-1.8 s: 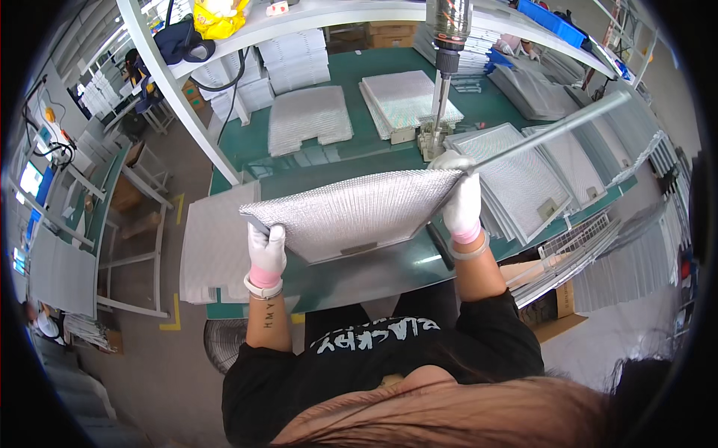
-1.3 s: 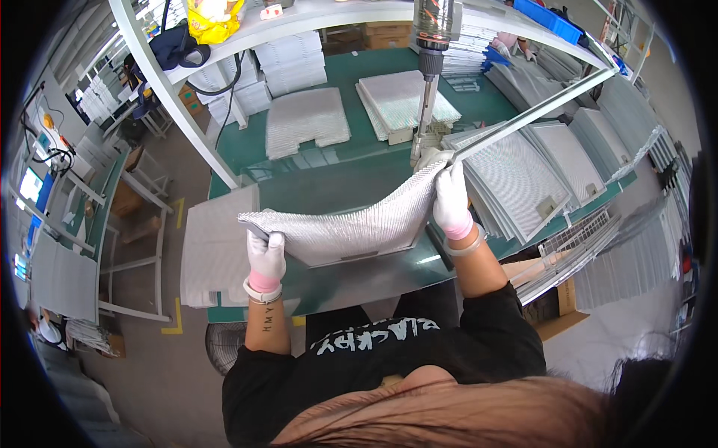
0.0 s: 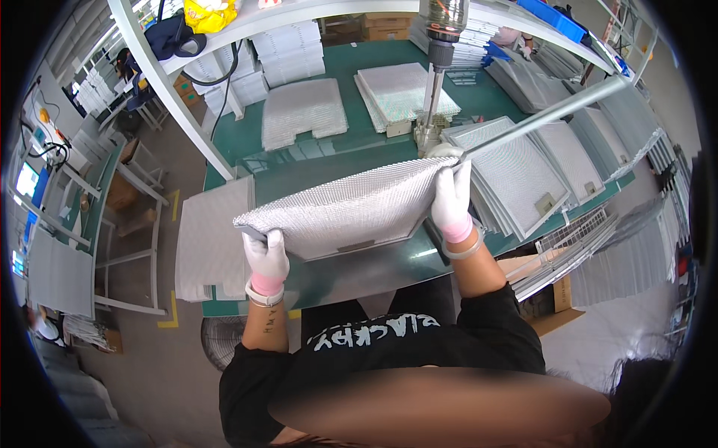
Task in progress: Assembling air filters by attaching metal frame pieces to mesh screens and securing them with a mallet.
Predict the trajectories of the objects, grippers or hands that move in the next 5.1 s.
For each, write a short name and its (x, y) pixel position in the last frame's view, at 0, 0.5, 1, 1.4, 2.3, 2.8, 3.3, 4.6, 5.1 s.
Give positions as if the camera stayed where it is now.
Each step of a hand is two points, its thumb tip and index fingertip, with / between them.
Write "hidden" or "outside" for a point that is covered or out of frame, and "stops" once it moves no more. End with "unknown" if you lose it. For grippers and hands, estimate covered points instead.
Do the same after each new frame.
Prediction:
metal-framed mesh filter: (350, 211) (375, 274) (378, 285) (392, 264) (385, 276) (379, 278) (378, 280) (379, 283) (382, 289)
left hand: (274, 230)/(266, 213) (302, 313)/(306, 300) (313, 322)/(319, 314) (349, 337)/(363, 309) (379, 186)/(382, 176) (380, 205)/(374, 210) (372, 203)/(371, 208) (381, 205)/(393, 198) (392, 210)/(402, 206)
right hand: (446, 166)/(435, 153) (448, 270)/(461, 210) (468, 251)/(479, 221) (491, 218)/(473, 179) (440, 193)/(441, 180) (445, 208)/(444, 201) (459, 213)/(454, 196) (401, 227)/(397, 218) (412, 234)/(408, 232)

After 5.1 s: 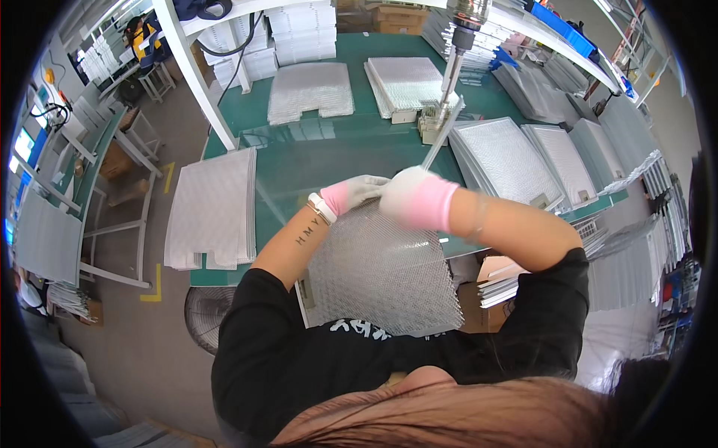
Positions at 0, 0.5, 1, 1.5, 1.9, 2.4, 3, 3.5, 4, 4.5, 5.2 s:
metal-framed mesh filter: (376, 269) (374, 260) (381, 259) (384, 216) (362, 196) (378, 273) (374, 290) (366, 205) (368, 222) (369, 188) (362, 211)
yellow plastic scraper: hidden (452, 154) (451, 205) stops
left hand: (393, 191)/(402, 189) (382, 185)/(388, 183) (395, 196)/(394, 176) (361, 282)/(364, 232) (283, 194)/(277, 177) (283, 307)/(318, 297) (378, 250)/(390, 240) (289, 218)/(286, 215) (295, 243)/(288, 244) (286, 190)/(286, 177) (299, 196)/(296, 189)
right hand: (412, 214)/(407, 213) (462, 166)/(459, 154) (420, 189)/(419, 153) (450, 161)/(452, 154) (443, 163)/(441, 149) (473, 256)/(465, 257) (492, 283)/(466, 262) (449, 186)/(446, 185) (449, 206)/(445, 209) (444, 170)/(508, 133) (437, 190)/(418, 180)

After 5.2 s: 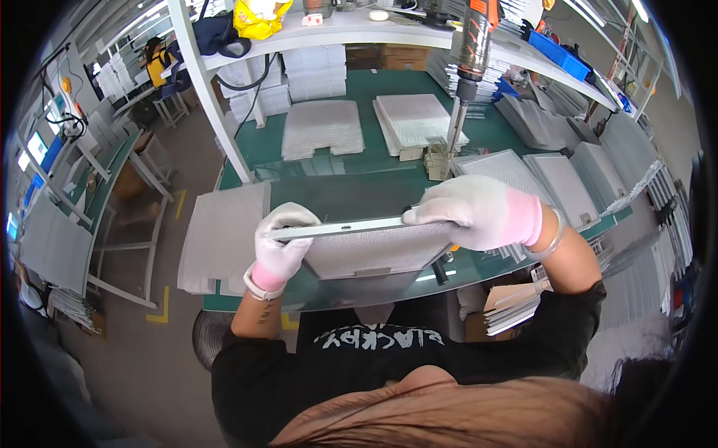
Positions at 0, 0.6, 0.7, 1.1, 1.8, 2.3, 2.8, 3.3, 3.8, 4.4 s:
metal-framed mesh filter: (372, 246) (359, 240) (354, 240) (355, 241) (360, 247) (346, 228) (334, 206) (345, 200) stops
mallet with black handle: (438, 267) (438, 267) (438, 267) (438, 267) (438, 267) (438, 267) (435, 240) (526, 186) (548, 192) (468, 224)
left hand: (315, 232)/(312, 226) (315, 214)/(279, 195) (308, 211)/(281, 193) (296, 211)/(283, 194) (310, 219)/(301, 208) (274, 197)/(262, 178) (416, 215)/(429, 209) (436, 203)/(433, 161) (434, 200)/(428, 159) (433, 201)/(426, 163)
right hand: (440, 228)/(422, 219) (411, 221)/(373, 203) (411, 218)/(373, 201) (410, 220)/(372, 201) (367, 225)/(362, 208) (431, 193)/(433, 168) (438, 256)/(440, 241) (534, 242)/(545, 201) (531, 250)/(541, 212) (479, 269)/(476, 233)

